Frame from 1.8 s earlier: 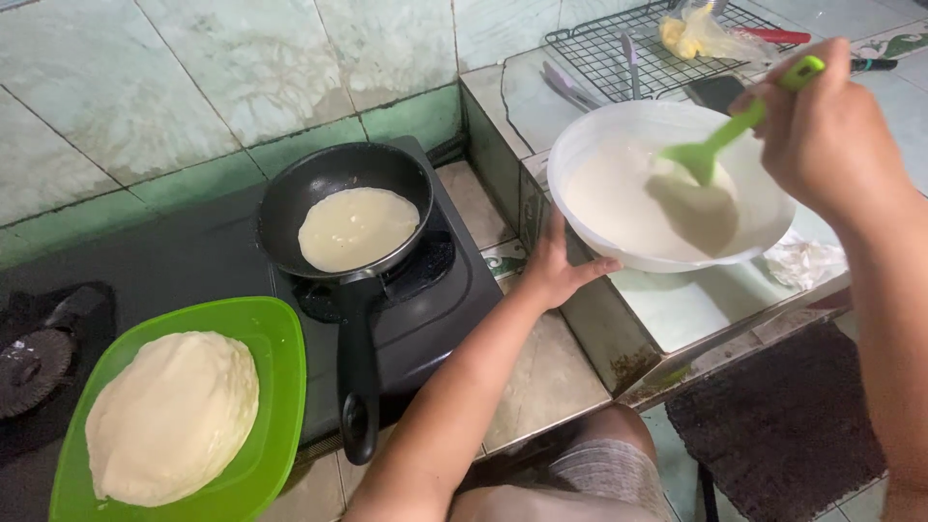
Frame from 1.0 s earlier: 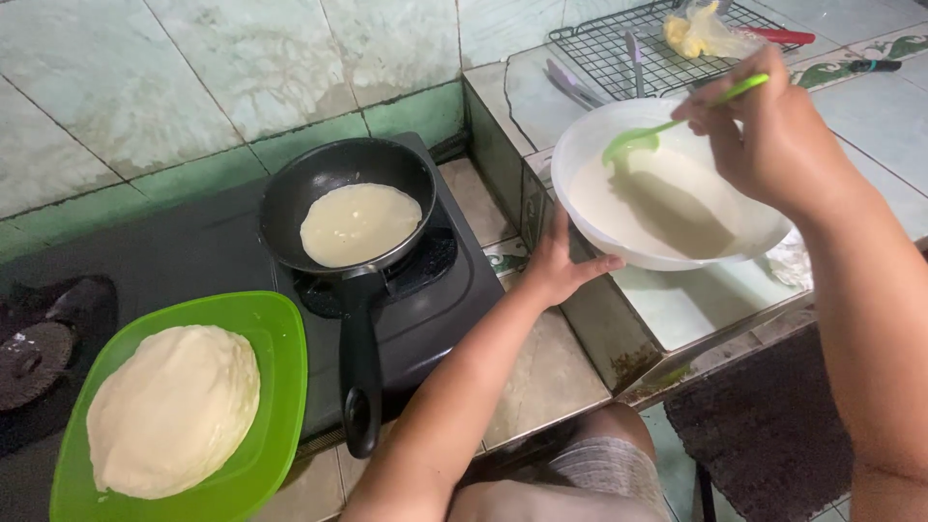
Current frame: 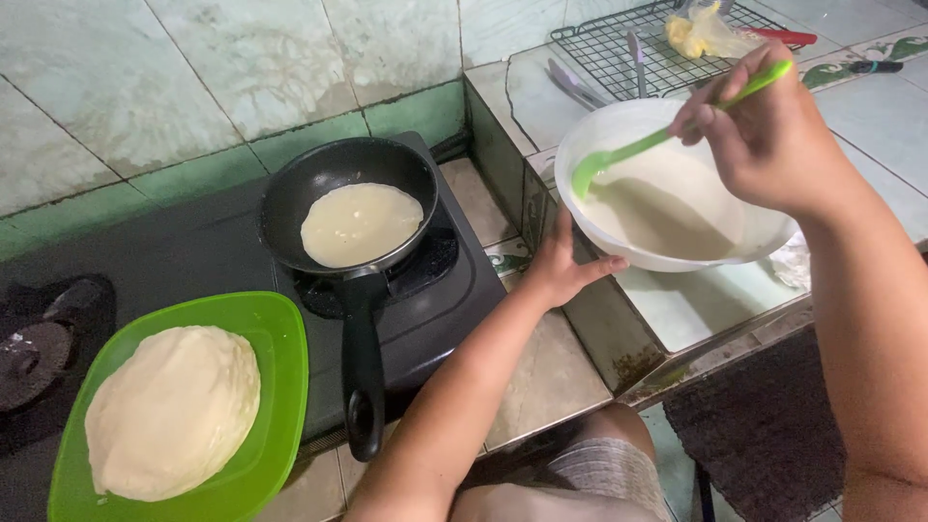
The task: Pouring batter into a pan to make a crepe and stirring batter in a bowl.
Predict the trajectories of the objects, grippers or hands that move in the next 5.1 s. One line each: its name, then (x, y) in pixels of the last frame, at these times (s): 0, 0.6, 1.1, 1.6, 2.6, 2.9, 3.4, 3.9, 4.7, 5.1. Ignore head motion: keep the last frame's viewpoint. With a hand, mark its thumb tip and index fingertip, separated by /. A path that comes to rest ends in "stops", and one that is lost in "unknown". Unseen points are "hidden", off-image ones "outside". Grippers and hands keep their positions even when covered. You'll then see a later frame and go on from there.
green plastic ladle: (660, 136) (679, 155) (678, 170) (723, 183) (745, 160) (738, 173) (721, 144) (741, 120) (676, 112) (723, 119)
right hand: (707, 114)/(738, 95) (719, 130)/(751, 117) (722, 152)/(753, 138) (774, 168)/(810, 155) (765, 105)/(812, 87) (758, 137)/(802, 118) (748, 122)/(787, 104) (771, 85)/(824, 76) (705, 91)/(746, 78) (753, 86)/(798, 67)

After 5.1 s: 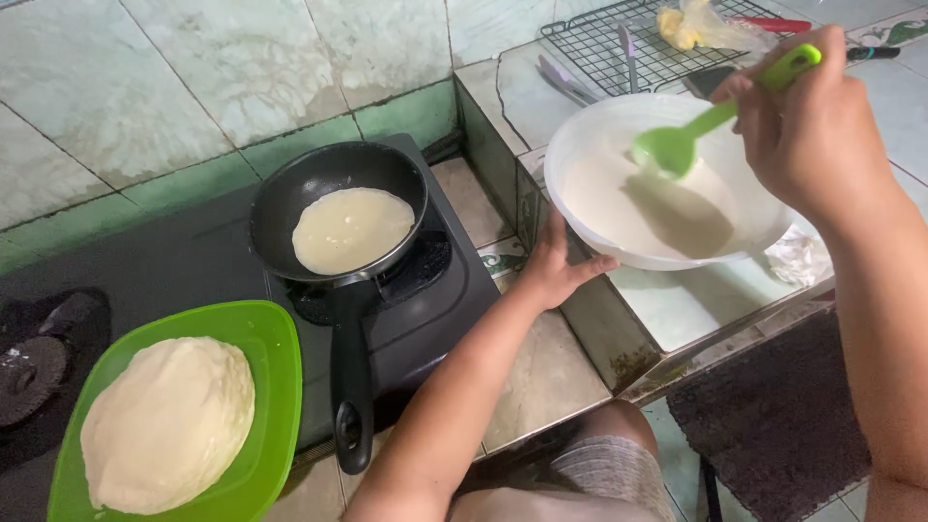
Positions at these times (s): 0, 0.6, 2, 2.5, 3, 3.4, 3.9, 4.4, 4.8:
green plastic ladle: (712, 117) (724, 126) (745, 133) (693, 111) (745, 122) (761, 173) (708, 137) (744, 125) (762, 155)
white plastic batter bowl: (668, 181) (670, 176) (674, 169) (674, 166) (682, 179) (687, 203) stops
left hand: (616, 264)/(561, 183) (615, 260)/(565, 182) (624, 245)/(576, 181) (614, 234)/(576, 189) (635, 250)/(580, 192) (653, 280)/(585, 228) (662, 292)/(585, 226) (661, 281)/(581, 224) (664, 282)/(585, 225)
right hand: (741, 83)/(786, 63) (741, 109)/(769, 95) (762, 101)/(799, 85) (718, 89)/(758, 78) (768, 84)/(810, 74) (780, 129)/(820, 116) (727, 110)/(751, 104) (762, 89)/(798, 73) (773, 102)/(811, 94)

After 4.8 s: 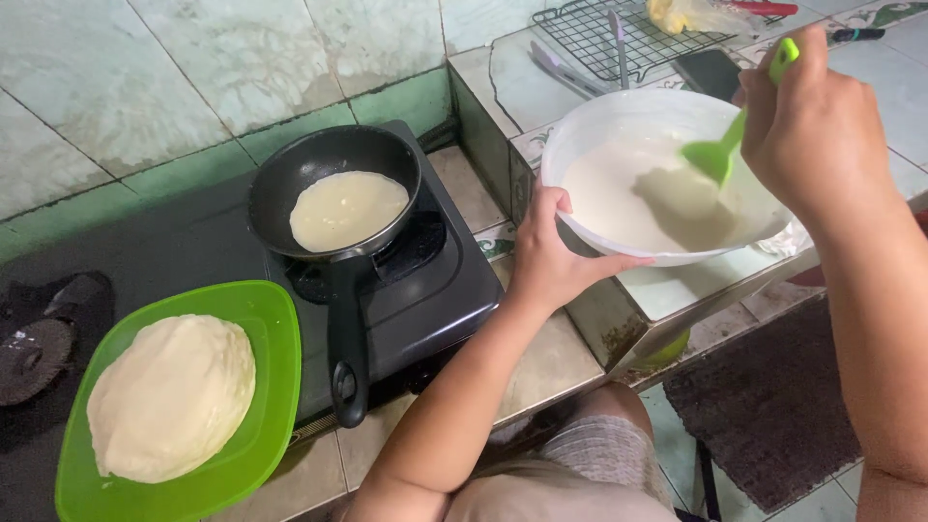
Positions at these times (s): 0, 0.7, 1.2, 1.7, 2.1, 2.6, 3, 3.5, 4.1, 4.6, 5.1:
green plastic ladle: (734, 130) (699, 101) (716, 115) (740, 159) (737, 131) (721, 136) (684, 159) (729, 169) (712, 135) (748, 138) (719, 135)
left hand: (642, 257)/(566, 202) (639, 256)/(563, 196) (639, 260)/(565, 190) (637, 263)/(562, 177) (639, 263)/(565, 186) stops
right hand: (744, 78)/(778, 69) (717, 70)/(746, 55) (752, 71)/(786, 62) (777, 107)/(797, 99) (777, 90)/(813, 90) (734, 100)/(766, 75) (700, 117)/(734, 104) (755, 121)/(782, 96) (746, 104)/(772, 100) (790, 95)/(819, 87) (734, 104)/(757, 83)

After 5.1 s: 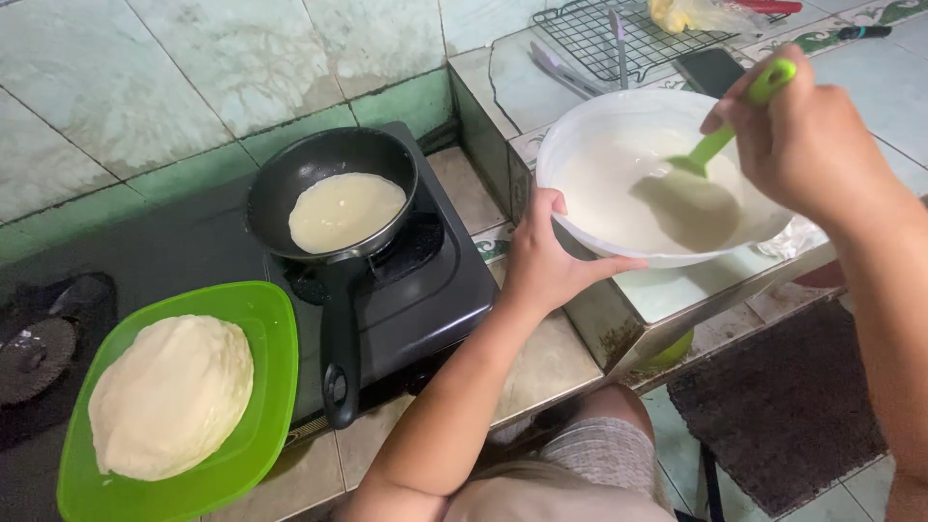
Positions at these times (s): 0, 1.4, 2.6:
green plastic ladle: (719, 135) (719, 147) (688, 163)
right hand: (733, 104)/(756, 83) (752, 124)/(768, 128) (724, 176)/(701, 161)

